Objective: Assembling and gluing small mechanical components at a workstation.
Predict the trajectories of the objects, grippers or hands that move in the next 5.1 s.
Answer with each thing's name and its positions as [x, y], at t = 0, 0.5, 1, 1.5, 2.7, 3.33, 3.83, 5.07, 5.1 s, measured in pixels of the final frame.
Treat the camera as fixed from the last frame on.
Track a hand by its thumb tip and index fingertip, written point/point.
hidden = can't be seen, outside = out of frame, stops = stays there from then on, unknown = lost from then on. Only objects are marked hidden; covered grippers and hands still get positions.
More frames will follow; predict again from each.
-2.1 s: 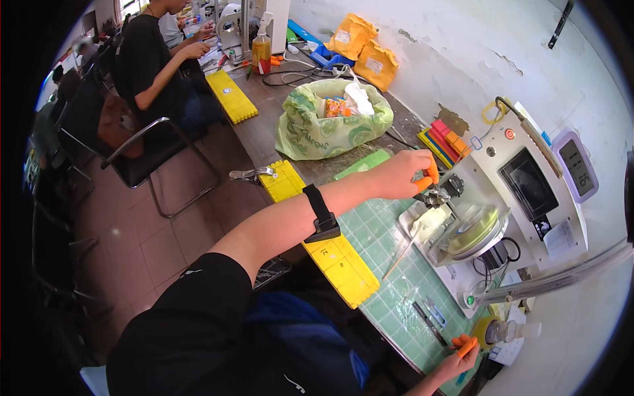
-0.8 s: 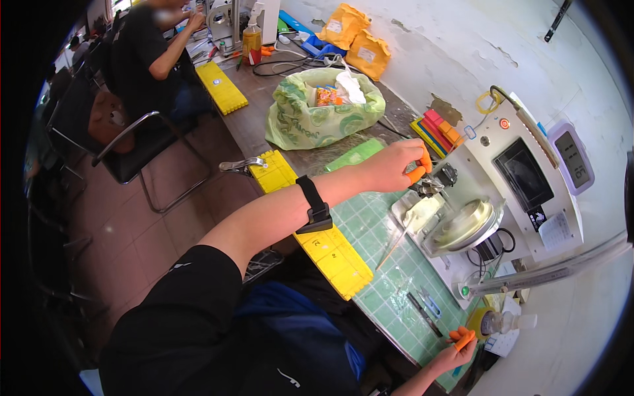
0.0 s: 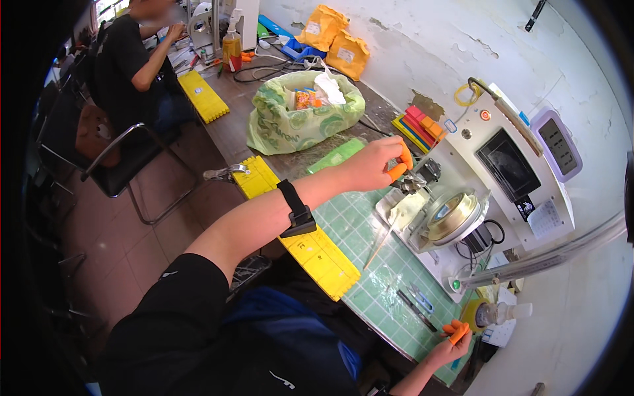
blue thread snips: [421, 299] [421, 299] [421, 299] [421, 299] [418, 302] [382, 258] [423, 223] [406, 300] [406, 300]
left hand: [401, 169]/[407, 168] [403, 170]/[408, 169] [403, 170]/[408, 168] [404, 172]/[408, 169] [426, 188]/[427, 182] [421, 183]/[421, 179] [418, 186]/[420, 182] [363, 133]/[366, 131] [355, 128]/[357, 127]
right hand: [463, 327]/[457, 323] [465, 326]/[459, 322] [464, 326]/[457, 323] [465, 327]/[458, 324] [425, 312]/[430, 294] [400, 237]/[368, 243] [435, 219]/[414, 221] [417, 296]/[392, 298] [417, 297]/[392, 299]

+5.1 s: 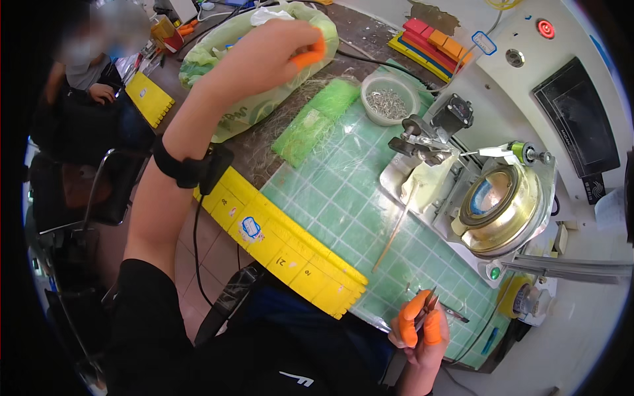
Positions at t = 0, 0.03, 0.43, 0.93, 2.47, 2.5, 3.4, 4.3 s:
blue thread snips: [426, 310] [427, 310] [445, 308] [447, 290] stops
thin line with small loop: hidden hidden hidden hidden [449, 156] [451, 156] [429, 191] [452, 192]
left hand: [333, 74]/[337, 70] [320, 69]/[324, 67] [317, 100]/[323, 96] [229, 74]/[250, 47] [432, 154]/[441, 139] [435, 153]/[443, 139] [422, 183]/[428, 172] [435, 183]/[439, 174]
right hand: [438, 312]/[409, 309] [438, 313]/[409, 309] [431, 299]/[432, 293] [447, 295]/[453, 284] [451, 170]/[452, 162] [451, 170]/[452, 162] [426, 241]/[415, 200] [423, 230]/[391, 210]

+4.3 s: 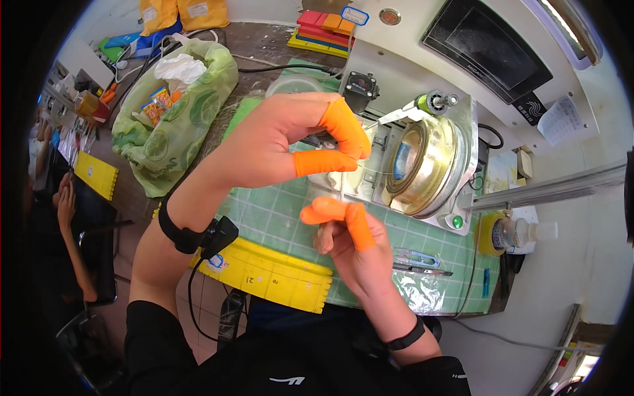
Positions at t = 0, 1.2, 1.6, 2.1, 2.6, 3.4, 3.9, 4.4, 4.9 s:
white glue bottle with green nozzle: [544, 232] [544, 232] [592, 254] [478, 148] [485, 141] [486, 144] [503, 172] [574, 240] [523, 231]
thin line with small loop: [365, 168] [344, 158] [376, 175] [367, 172] [369, 173] [371, 171] [382, 175] [335, 156] [338, 153]
left hand: [346, 166]/[346, 157] [329, 159]/[323, 149] [349, 171]/[352, 159] [346, 172]/[347, 159] [352, 176]/[350, 160] [352, 177]/[351, 160] [356, 178]/[356, 163] [314, 159]/[313, 149] [321, 159]/[322, 148]
right hand: [356, 210]/[320, 203] [559, 261]/[561, 248] [598, 261]/[597, 242] [564, 164]/[474, 100] [530, 151]/[498, 111] [520, 144]/[497, 114] [536, 172]/[504, 138] [577, 240]/[579, 232] [475, 297]/[479, 288]

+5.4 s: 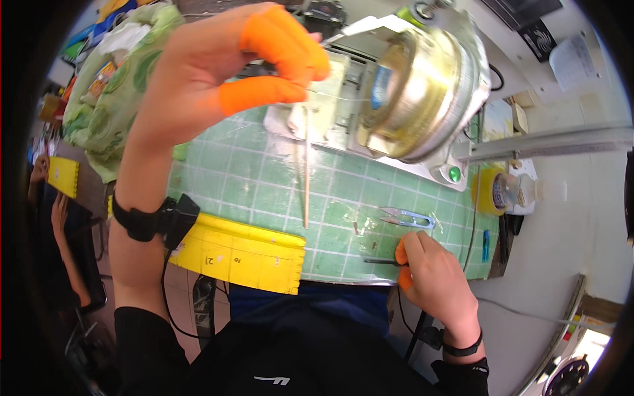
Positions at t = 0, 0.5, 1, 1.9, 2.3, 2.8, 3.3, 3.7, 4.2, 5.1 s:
black tweezers: [396, 262] [544, 130] [440, 96] [422, 254] [405, 237] stops
thin line with small loop: [322, 94] [336, 98] [339, 89] [341, 108] [323, 102] [333, 229] [342, 339] [347, 388] [402, 370] [404, 366]
left hand: [293, 95]/[293, 83] [308, 103]/[304, 87] [313, 102]/[308, 79] [308, 107]/[303, 89] [295, 101]/[302, 86] [70, 161]/[72, 131] unknown
right hand: [408, 269]/[407, 258] [614, 175]/[591, 140] [450, 94]/[458, 80] [423, 268]/[433, 253] [498, 172]/[521, 162] [515, 214]/[528, 204] [440, 340]/[455, 301] outside/[416, 370] [391, 387]/[419, 373] [439, 352]/[465, 329]

